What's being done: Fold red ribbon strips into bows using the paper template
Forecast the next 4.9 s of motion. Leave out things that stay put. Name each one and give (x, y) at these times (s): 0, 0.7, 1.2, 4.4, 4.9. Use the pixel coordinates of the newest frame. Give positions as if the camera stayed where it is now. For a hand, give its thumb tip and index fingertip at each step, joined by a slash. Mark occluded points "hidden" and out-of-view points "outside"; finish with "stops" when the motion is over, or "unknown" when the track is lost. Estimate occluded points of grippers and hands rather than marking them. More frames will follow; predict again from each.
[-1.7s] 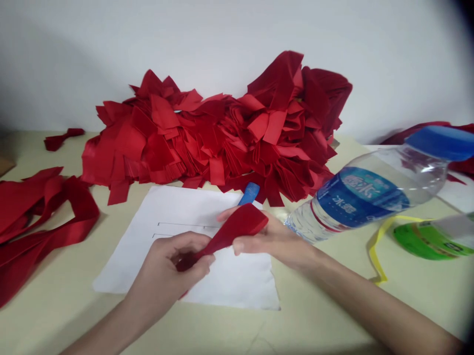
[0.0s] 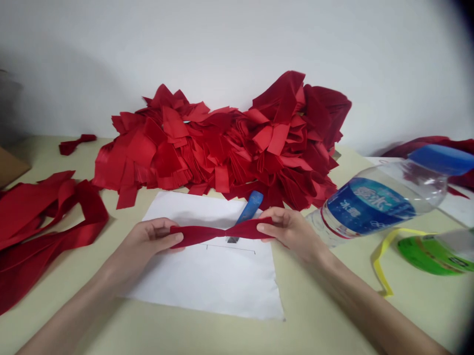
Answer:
flat red ribbon strip: hidden hidden hidden (85, 220) (149, 243)
left hand: (185, 234)/(181, 233) (180, 231)/(179, 231) (176, 225)/(179, 230) (93, 183)/(111, 203) (158, 210)/(161, 239)
right hand: (258, 224)/(257, 220) (260, 221)/(265, 220) (265, 217)/(262, 210) unknown

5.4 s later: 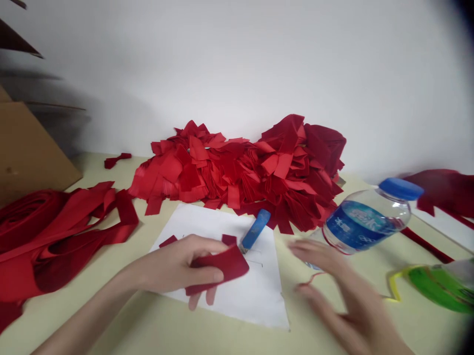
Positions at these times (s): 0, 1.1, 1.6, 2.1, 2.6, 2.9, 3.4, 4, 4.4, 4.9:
flat red ribbon strip: (220, 268) (231, 233) (249, 217) (237, 251) (242, 252) (242, 257) (240, 324) (238, 320) (235, 258) (234, 248)
blue utility knife: (254, 232) (254, 232) (254, 232) (254, 232) (254, 232) (254, 232) (248, 223) (251, 213) stops
white paper template: (218, 261) (218, 261) (218, 261) (218, 261) (218, 261) (218, 261) (218, 261) (220, 252) stops
left hand: (223, 275)/(228, 279) (178, 240)/(168, 237) (196, 232)/(195, 219) (214, 235)/(227, 250) (227, 265)/(229, 262) (224, 263)/(223, 269) (208, 330)/(220, 323) (194, 337)/(212, 315) (206, 262)/(211, 246) (206, 236)/(197, 247)
right hand: (279, 287)/(270, 241) (304, 232)/(298, 235) (312, 205)/(316, 202) (249, 274)/(237, 268) (244, 283)/(228, 274) (247, 283)/(231, 286) (254, 224)/(250, 219) (242, 258)/(231, 247) (266, 286)/(254, 270) (263, 258)/(256, 244)

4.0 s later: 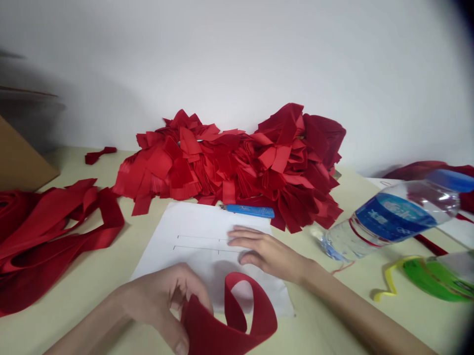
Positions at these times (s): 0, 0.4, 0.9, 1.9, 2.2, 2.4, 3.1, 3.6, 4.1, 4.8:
flat red ribbon strip: (237, 337) (233, 263) (231, 250) (234, 234) (233, 234) (234, 233) (235, 233) (231, 235) (240, 276) (234, 267)
left hand: outside/(207, 332) (200, 269)/(206, 250) (200, 239)/(191, 251) (195, 238)/(181, 249) (195, 238)/(180, 250) (196, 238)/(180, 248) (196, 237)/(179, 249) (193, 236)/(183, 244) (230, 290)/(220, 293) (188, 245)/(189, 247)
right hand: (240, 260)/(228, 248) (267, 294)/(253, 274) (263, 260)/(255, 244) (277, 224)/(280, 226) (278, 223)/(280, 224) (280, 222)/(283, 225) (282, 220)/(285, 228) (277, 223)/(282, 231) (235, 289)/(235, 293) (287, 237)/(289, 241)

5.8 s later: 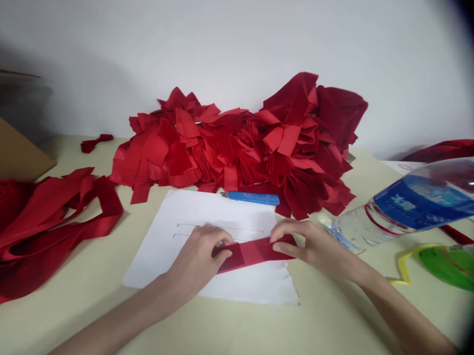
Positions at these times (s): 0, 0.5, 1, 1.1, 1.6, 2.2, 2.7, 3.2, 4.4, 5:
flat red ribbon strip: (250, 252) (251, 253) (251, 254) (251, 254) (239, 258) (234, 260) (233, 260) (236, 257) (219, 250) (215, 248)
left hand: (225, 249)/(232, 249) (232, 262)/(236, 257) (230, 263)/(237, 261) (231, 264)/(236, 264) (229, 266)/(235, 259) (222, 265)/(230, 263) (224, 266)/(228, 271) (222, 263)/(226, 269) (193, 237)/(197, 238) (175, 237)/(174, 230)
right hand: (274, 244)/(273, 247) (275, 246)/(274, 249) (273, 246)/(272, 250) (272, 246)/(273, 250) (248, 248)/(244, 249) (239, 248)/(235, 250) (238, 249)/(236, 252) (267, 222)/(260, 221) (253, 261)/(243, 252) (232, 279)/(217, 266)

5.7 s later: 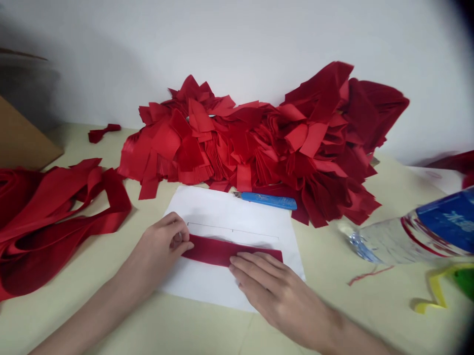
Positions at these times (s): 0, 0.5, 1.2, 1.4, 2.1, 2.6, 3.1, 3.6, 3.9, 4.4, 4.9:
left hand: (190, 241)/(184, 245) (182, 240)/(184, 246) (186, 268)/(222, 255) (186, 269)/(224, 254) (194, 262)/(211, 260) (203, 263)/(213, 259) (203, 260)/(219, 252) (203, 253)/(212, 241) (184, 233)/(183, 232) (183, 239)/(189, 246) (190, 265)/(231, 251)
right hand: (248, 285)/(231, 271) (250, 284)/(231, 271) (250, 283)/(233, 270) (254, 281)/(235, 269) (239, 270)/(237, 266) (240, 267)/(240, 255) (242, 262)/(238, 252) (241, 263)/(237, 254) stops

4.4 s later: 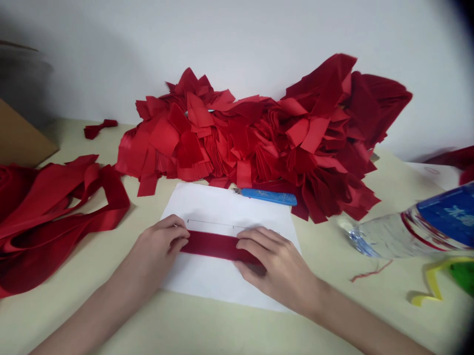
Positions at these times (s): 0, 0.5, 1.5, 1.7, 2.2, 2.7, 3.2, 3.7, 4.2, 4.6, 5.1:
left hand: (183, 235)/(190, 242) (190, 261)/(231, 248) (183, 259)/(226, 253) (185, 259)/(226, 252) (186, 258)/(225, 253) (185, 257)/(227, 252) (184, 259)/(226, 254) (182, 258)/(223, 254) (185, 256)/(225, 253) (195, 253)/(227, 252) (218, 247)/(233, 259)
right hand: (242, 258)/(238, 249) (242, 257)/(235, 249) (292, 261)/(292, 263) (292, 263)/(289, 260) (286, 270)/(283, 256) (281, 268)/(276, 254) (289, 269)/(282, 259) (292, 277)/(280, 268) (290, 275)/(282, 265) (294, 272)/(283, 266) (230, 266)/(230, 259)

